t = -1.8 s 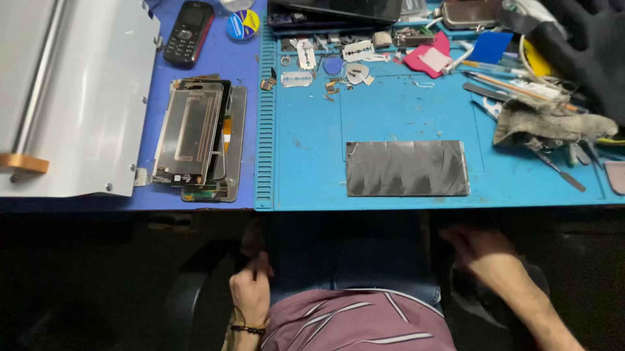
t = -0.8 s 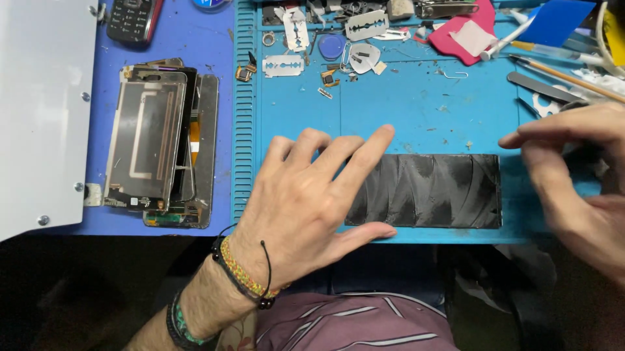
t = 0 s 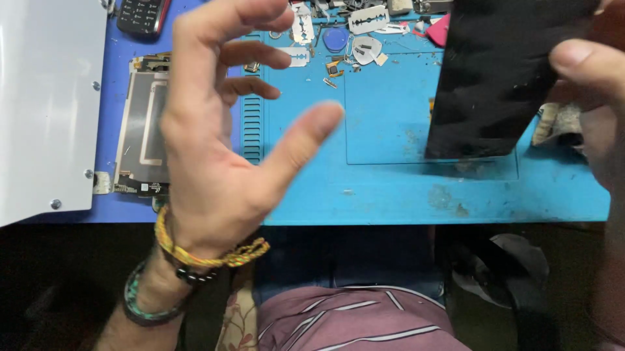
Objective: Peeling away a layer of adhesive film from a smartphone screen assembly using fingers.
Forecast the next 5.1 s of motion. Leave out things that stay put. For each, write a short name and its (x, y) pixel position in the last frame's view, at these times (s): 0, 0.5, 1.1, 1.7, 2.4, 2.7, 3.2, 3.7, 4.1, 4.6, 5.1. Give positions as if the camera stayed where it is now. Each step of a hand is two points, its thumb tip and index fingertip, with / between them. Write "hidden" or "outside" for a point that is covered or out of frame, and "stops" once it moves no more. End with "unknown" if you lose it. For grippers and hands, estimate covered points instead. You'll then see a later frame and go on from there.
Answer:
black smartphone screen panel with adhesive film: (500, 63) (457, 97) (438, 86) (436, 89) (435, 88) (435, 89) (436, 89) (439, 89) (441, 84) (435, 89) (431, 90)
left hand: (331, 108)/(270, 14) (453, 85)/(436, 34) outside outside outside outside (468, 1)/outside outside outside (476, 10)/outside (464, 22)/outside
right hand: (559, 55)/(537, 24) (498, 82)/(518, 52) (501, 47)/outside (494, 20)/(495, 15) outside/(501, 42) (508, 23)/(498, 34) (509, 9)/(495, 45) (507, 19)/(487, 39) (502, 25)/(487, 45) (499, 24)/(486, 48) (499, 24)/(487, 51)

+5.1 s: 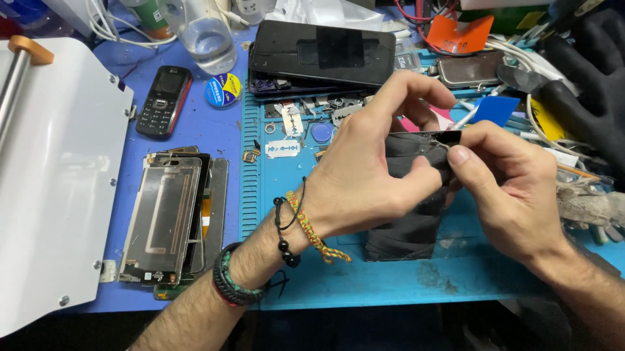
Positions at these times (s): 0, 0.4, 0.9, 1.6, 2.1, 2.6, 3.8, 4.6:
left hand: (423, 164)/(446, 107) (440, 138)/(434, 135) (442, 137)/(432, 137) (439, 130)/(445, 130) (445, 127)/(449, 133) (422, 124)/(411, 140) (437, 141)/(428, 141) (423, 154)/(425, 137)

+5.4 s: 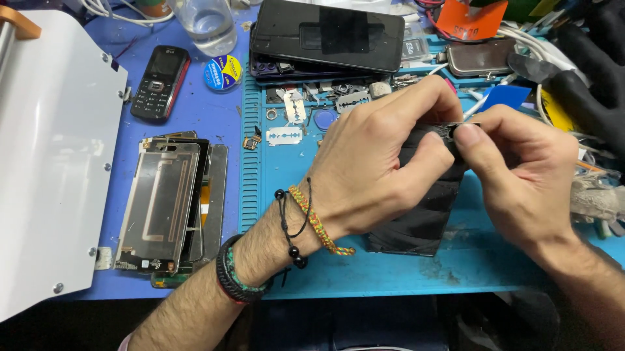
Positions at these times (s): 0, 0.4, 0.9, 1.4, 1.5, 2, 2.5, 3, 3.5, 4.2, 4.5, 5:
black smartphone screen panel with adhesive film: (418, 194) (425, 199) (440, 178) (440, 199) (436, 202) (436, 198) (432, 201) (429, 204) (427, 199) (423, 198) (423, 195) (425, 200)
left hand: (440, 140)/(448, 130) (461, 143)/(447, 127) unknown
right hand: (462, 127)/(463, 150) (470, 145)/(456, 147) (494, 123)/(488, 148) (495, 151)/(474, 132) (487, 152)/(479, 160) (484, 140)/(478, 138) (472, 149)/(467, 149) (472, 151)/(470, 160) (470, 149)/(467, 157) (467, 148)/(465, 154) (471, 146)/(474, 159) (466, 147)/(470, 157)

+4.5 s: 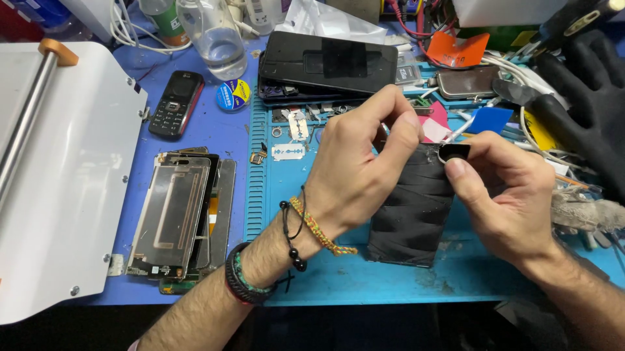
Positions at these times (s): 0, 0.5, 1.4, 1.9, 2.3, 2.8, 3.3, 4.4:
left hand: (420, 118)/(413, 138) (428, 127)/(424, 148) (448, 131)/(439, 138) (427, 150)/(433, 146) (413, 100)/(419, 120) (446, 146)/(427, 151) (446, 145)/(431, 153) (436, 148)/(429, 155)

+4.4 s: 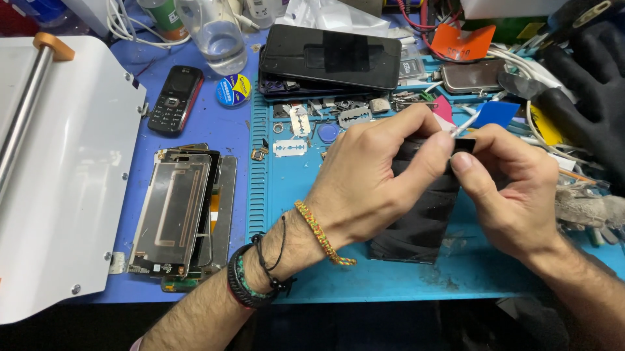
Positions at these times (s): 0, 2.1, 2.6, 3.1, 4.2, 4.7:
black smartphone screen panel with adhesive film: (417, 203) hidden (433, 204) (433, 202) (431, 201) (428, 203)

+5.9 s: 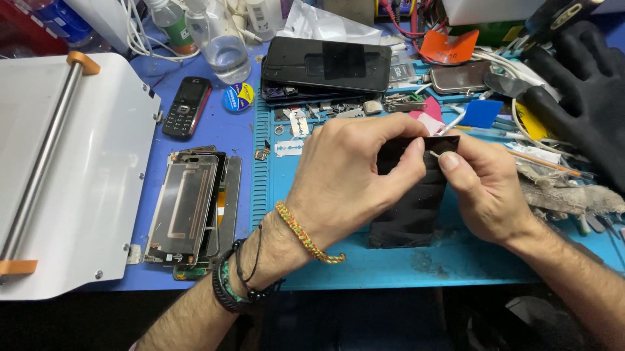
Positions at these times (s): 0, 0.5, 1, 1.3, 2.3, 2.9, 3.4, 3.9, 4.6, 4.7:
left hand: (420, 146)/(428, 136) (427, 138)/(412, 147) (418, 146)/(428, 134) (428, 143)/(431, 143) (426, 132)/(420, 139) (412, 152)/(423, 138) (422, 139)/(405, 146) (400, 150)/(406, 147) (401, 154)/(411, 143) (398, 145)/(411, 140)
right hand: (448, 156)/(426, 156) (449, 156)/(430, 157) (449, 157)/(427, 161) (449, 159)/(430, 165) (449, 158)/(428, 159) (449, 158)/(426, 160) (452, 157)/(426, 149) (450, 158)/(439, 170) (450, 159)/(432, 164) (451, 158)/(430, 159)

